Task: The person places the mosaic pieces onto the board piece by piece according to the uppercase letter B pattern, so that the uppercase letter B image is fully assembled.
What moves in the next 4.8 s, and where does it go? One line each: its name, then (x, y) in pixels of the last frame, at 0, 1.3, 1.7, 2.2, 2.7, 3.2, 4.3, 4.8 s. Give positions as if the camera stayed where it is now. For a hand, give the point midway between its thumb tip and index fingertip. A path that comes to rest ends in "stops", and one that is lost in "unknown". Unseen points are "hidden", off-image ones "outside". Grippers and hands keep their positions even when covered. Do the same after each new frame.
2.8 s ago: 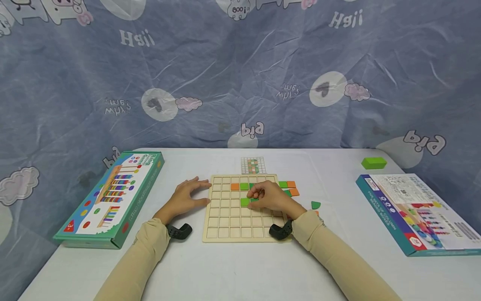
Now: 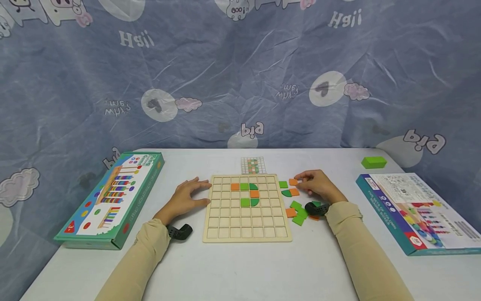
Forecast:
orange square tile: (293, 182) (265, 178) (253, 185) (239, 196) (235, 201) stops
right hand: (301, 182) (272, 180) (261, 186) (246, 197) (243, 203) (242, 204) (276, 170) (290, 173)

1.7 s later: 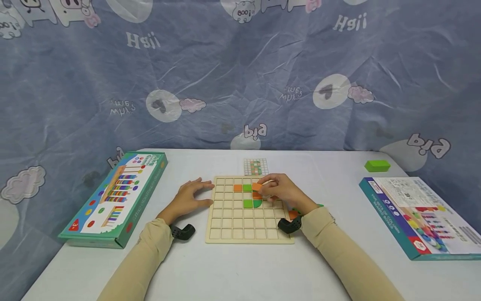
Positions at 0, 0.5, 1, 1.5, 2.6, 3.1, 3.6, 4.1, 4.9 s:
orange square tile: (256, 186) (242, 197) (238, 203) stops
light green square tile: (286, 186) (286, 186) (286, 186) (286, 186) (286, 186) (286, 186) (286, 186) (287, 183) (282, 177)
right hand: (264, 187) (249, 199) (246, 204) (245, 205) (279, 172) (293, 175) (294, 185) (295, 184) (290, 178)

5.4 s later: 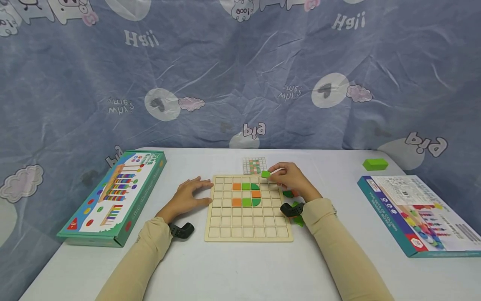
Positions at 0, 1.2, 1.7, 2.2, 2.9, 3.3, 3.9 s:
light green square tile: (265, 174) (238, 186) (239, 191) stops
right hand: (274, 176) (246, 188) (246, 192) (244, 194) (245, 188) (264, 182) (295, 196)

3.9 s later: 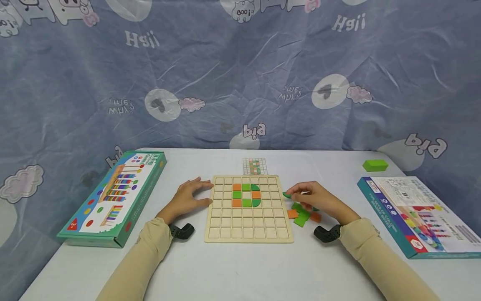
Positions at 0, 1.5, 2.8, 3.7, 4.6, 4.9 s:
light green square tile: (297, 207) (293, 198) (244, 206) (237, 211) stops
right hand: (295, 197) (301, 200) (253, 210) (246, 212) (246, 211) (254, 206)

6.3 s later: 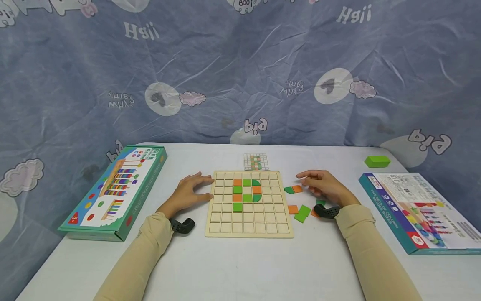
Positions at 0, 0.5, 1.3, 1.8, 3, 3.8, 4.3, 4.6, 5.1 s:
orange square tile: (297, 189) (297, 188) (296, 186) (289, 181) (255, 191) (249, 204) stops
right hand: (304, 179) (305, 186) (304, 187) (296, 182) (263, 192) (256, 206) (256, 208) (256, 208) (261, 197)

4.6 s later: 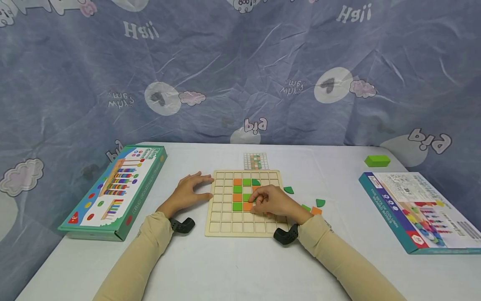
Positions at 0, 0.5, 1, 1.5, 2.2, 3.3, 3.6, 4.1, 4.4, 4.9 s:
dark green quarter-circle tile: (289, 190) (289, 190) (289, 190) (289, 190) (289, 190) (281, 182) (272, 187) (263, 197) (260, 201) (258, 206)
right hand: (256, 207) (261, 197) (282, 185) (292, 187) (291, 192) (287, 181) (278, 185) (268, 195) (265, 200) (264, 205)

